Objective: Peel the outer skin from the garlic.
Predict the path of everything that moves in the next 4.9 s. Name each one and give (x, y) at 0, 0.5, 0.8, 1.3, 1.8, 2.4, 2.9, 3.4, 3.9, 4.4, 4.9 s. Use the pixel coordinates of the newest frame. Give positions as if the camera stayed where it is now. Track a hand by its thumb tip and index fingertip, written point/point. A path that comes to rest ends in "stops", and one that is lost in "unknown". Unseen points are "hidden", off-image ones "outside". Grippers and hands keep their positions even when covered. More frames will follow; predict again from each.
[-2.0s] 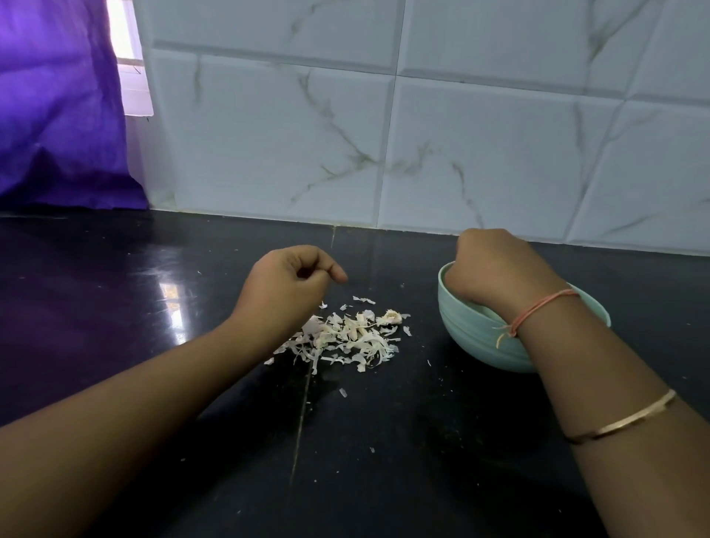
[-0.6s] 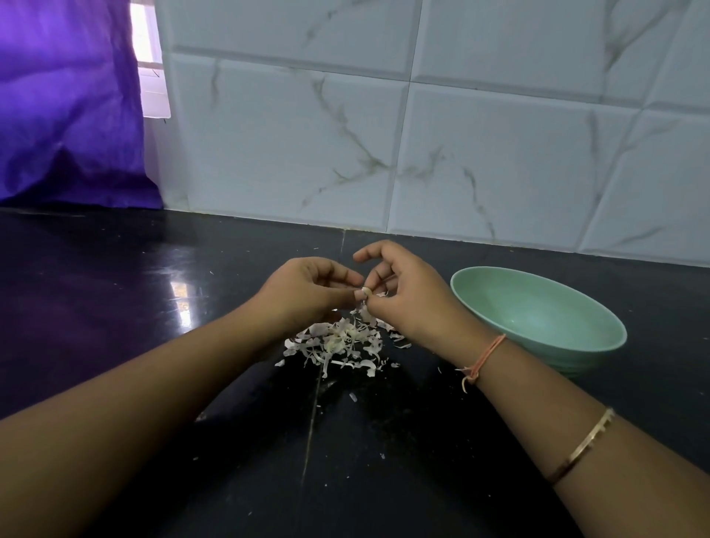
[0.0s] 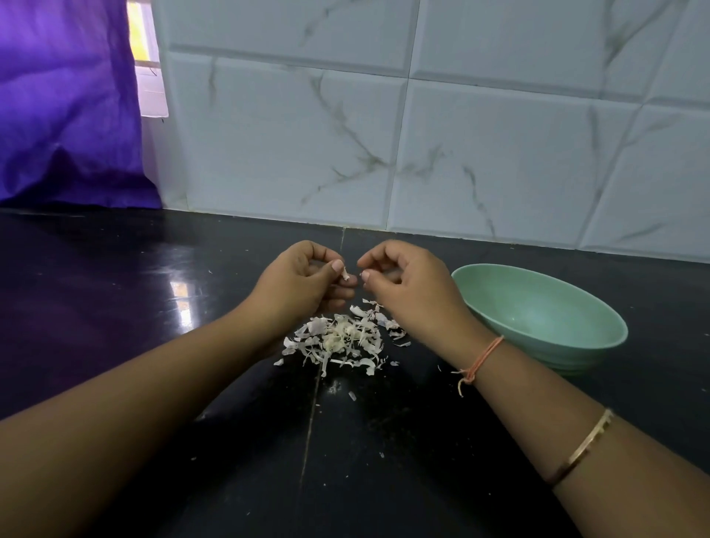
small garlic clove: (345, 273) (356, 269) (366, 273) (368, 272) (356, 259) (366, 267) (361, 258) (364, 259) (359, 249) (359, 259) (361, 255)
left hand: (341, 262)/(344, 264) (358, 275)/(358, 273) (365, 279)/(363, 285) (361, 275)/(351, 280) (351, 263)/(349, 267) (358, 272)/(348, 274) (353, 265)/(346, 263) (352, 262)/(350, 264) (357, 257)/(356, 261) (361, 261)/(359, 264) (355, 254)/(358, 265)
right hand: (364, 269)/(356, 269) (357, 255)/(355, 262) (368, 261)/(364, 272) (362, 263)/(368, 272) (357, 244)/(358, 258) (365, 258)/(369, 264) (372, 232)/(371, 263) (368, 249)/(362, 259) (361, 255)/(371, 272) (358, 244)/(364, 263) (365, 247)/(362, 251)

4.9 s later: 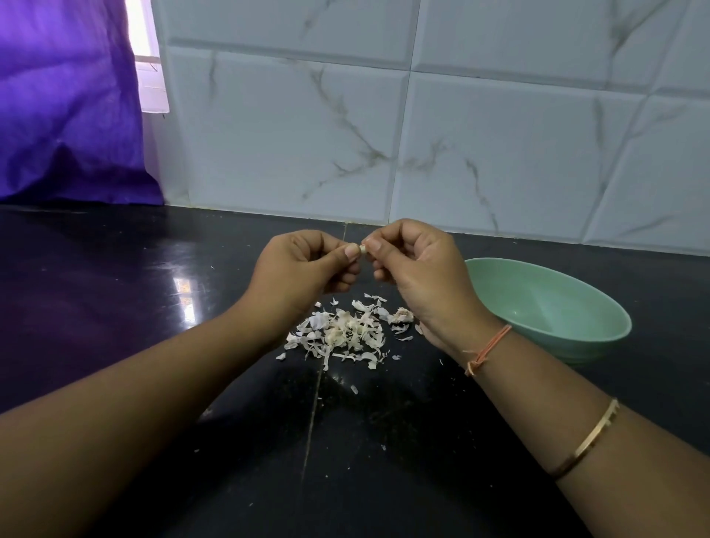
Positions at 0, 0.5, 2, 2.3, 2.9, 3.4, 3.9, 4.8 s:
left hand: (356, 248)/(359, 259) (359, 253)/(358, 273) (346, 250)/(348, 252) (353, 259)/(362, 265) (357, 264)/(356, 282) (336, 265)/(346, 268) (347, 281)/(353, 275) (345, 275)/(350, 268)
right hand: (366, 241)/(364, 245) (365, 239)/(366, 252) (384, 245)/(374, 233) (449, 221)/(448, 220) (438, 230)/(432, 231) (348, 325)/(356, 318) (383, 273)/(365, 270) (358, 324)/(357, 328)

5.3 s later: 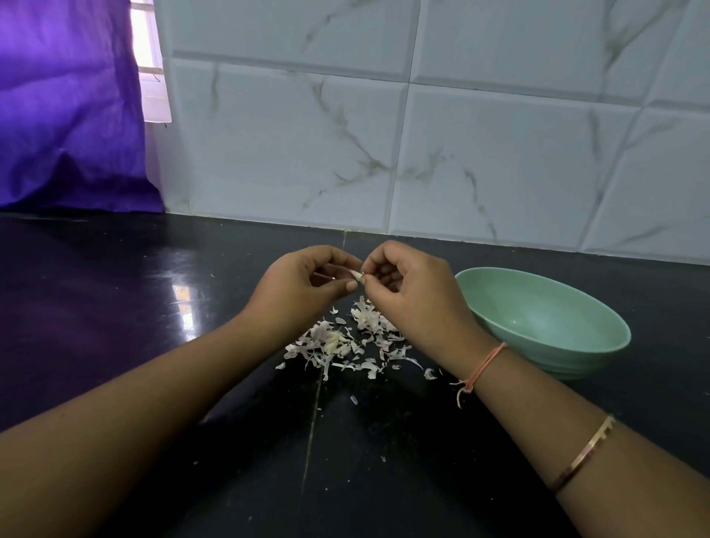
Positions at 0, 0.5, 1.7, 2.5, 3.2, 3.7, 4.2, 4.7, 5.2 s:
small garlic clove: (358, 276) (354, 254) (367, 267) (363, 262) (351, 255) (363, 262) (370, 263) (362, 260) (360, 253)
left hand: (359, 283)/(366, 269) (352, 255)/(357, 255) (365, 272)/(364, 281) (360, 265)/(363, 271) (350, 256)/(363, 269) (360, 263)/(364, 275) (365, 268)/(365, 270) (355, 260)/(355, 273) (357, 249)/(356, 268)
right hand: (363, 275)/(361, 276) (377, 266)/(360, 259) (370, 254)/(366, 272) (362, 258)/(358, 265) (367, 268)/(364, 262) (366, 250)/(364, 265) (369, 258)/(365, 263) (366, 250)/(366, 266) (365, 250)/(367, 260)

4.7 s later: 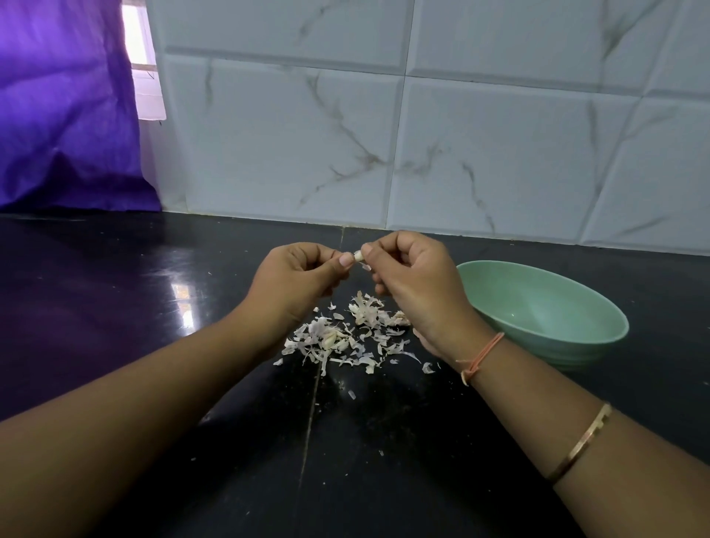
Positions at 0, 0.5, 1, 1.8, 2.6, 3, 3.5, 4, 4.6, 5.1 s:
small garlic clove: (358, 255) (356, 248) (360, 248) (357, 255) (355, 254) (353, 260) (370, 246) hidden hidden hidden
left hand: (351, 255)/(352, 267) (353, 244)/(352, 263) (353, 249)/(359, 260) (350, 257)/(364, 256) (352, 252)/(356, 259) (350, 250)/(350, 264) (352, 266)/(348, 278) (355, 273)/(351, 284) (341, 275)/(338, 269) (341, 277)/(340, 269)
right hand: (362, 245)/(363, 260) (361, 245)/(363, 254) (363, 246)/(358, 249) (359, 253)/(362, 257) (354, 259)/(350, 245) (353, 260)/(348, 234) (369, 251)/(364, 248) (448, 235)/(446, 243) (418, 240)/(408, 241) (376, 301)/(358, 299)

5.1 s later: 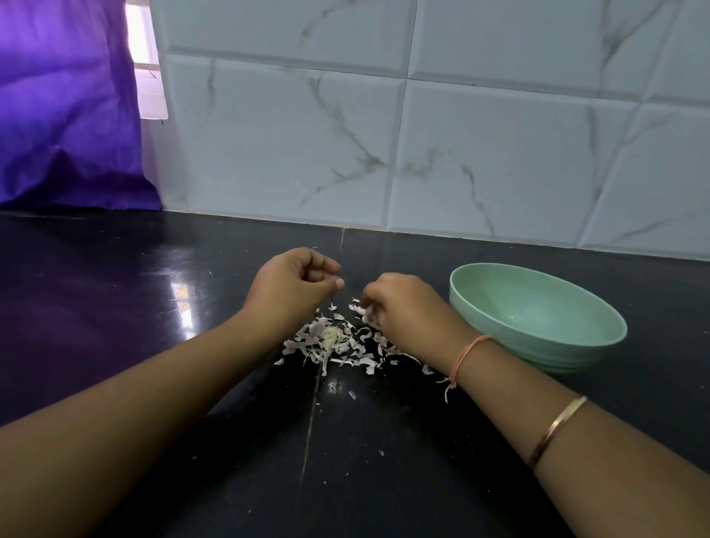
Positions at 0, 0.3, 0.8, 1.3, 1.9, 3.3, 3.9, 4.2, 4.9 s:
small garlic clove: hidden (372, 291) (360, 290) (357, 288) (340, 280) (356, 258) (358, 261) (354, 259) (362, 263)
left hand: (343, 278)/(342, 270) (341, 280)/(342, 272) (356, 299)/(352, 280) (359, 309)/(358, 285) (343, 285)/(350, 279) (348, 255)/(355, 262) (351, 259)/(355, 269) (349, 254)/(355, 264) (361, 269)/(360, 270)
right hand: (376, 302)/(358, 300) (387, 279)/(367, 272) (374, 281)/(350, 277) (362, 277)/(355, 269) (376, 291)/(361, 280) (363, 252)/(357, 264) (354, 266)/(356, 270) (354, 268)/(351, 269) (360, 265)/(362, 268)

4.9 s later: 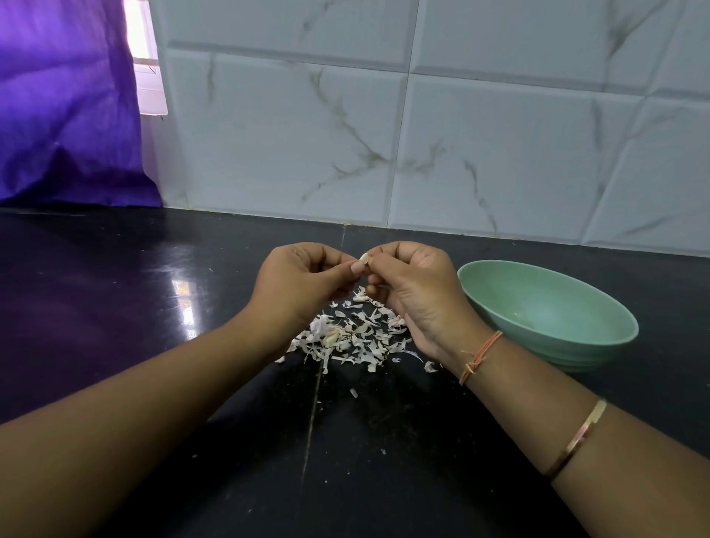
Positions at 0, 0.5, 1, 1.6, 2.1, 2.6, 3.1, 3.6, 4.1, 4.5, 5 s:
left hand: (362, 265)/(361, 267) (360, 259)/(367, 273) (363, 268)/(367, 275) (361, 265)/(363, 272) (364, 266)/(369, 267) (356, 260)/(356, 258) (354, 258)/(359, 265) (353, 253)/(360, 265) (351, 253)/(358, 268) (357, 251)/(368, 267) (352, 254)/(363, 270)
right hand: (361, 262)/(363, 265) (375, 243)/(368, 263) (367, 251)/(369, 267) (366, 253)/(368, 265) (368, 254)/(371, 260) (365, 237)/(364, 262) (363, 254)/(360, 258) (360, 261)/(362, 242) (359, 252)/(365, 246) (364, 260)/(362, 250) (352, 271)/(350, 258)

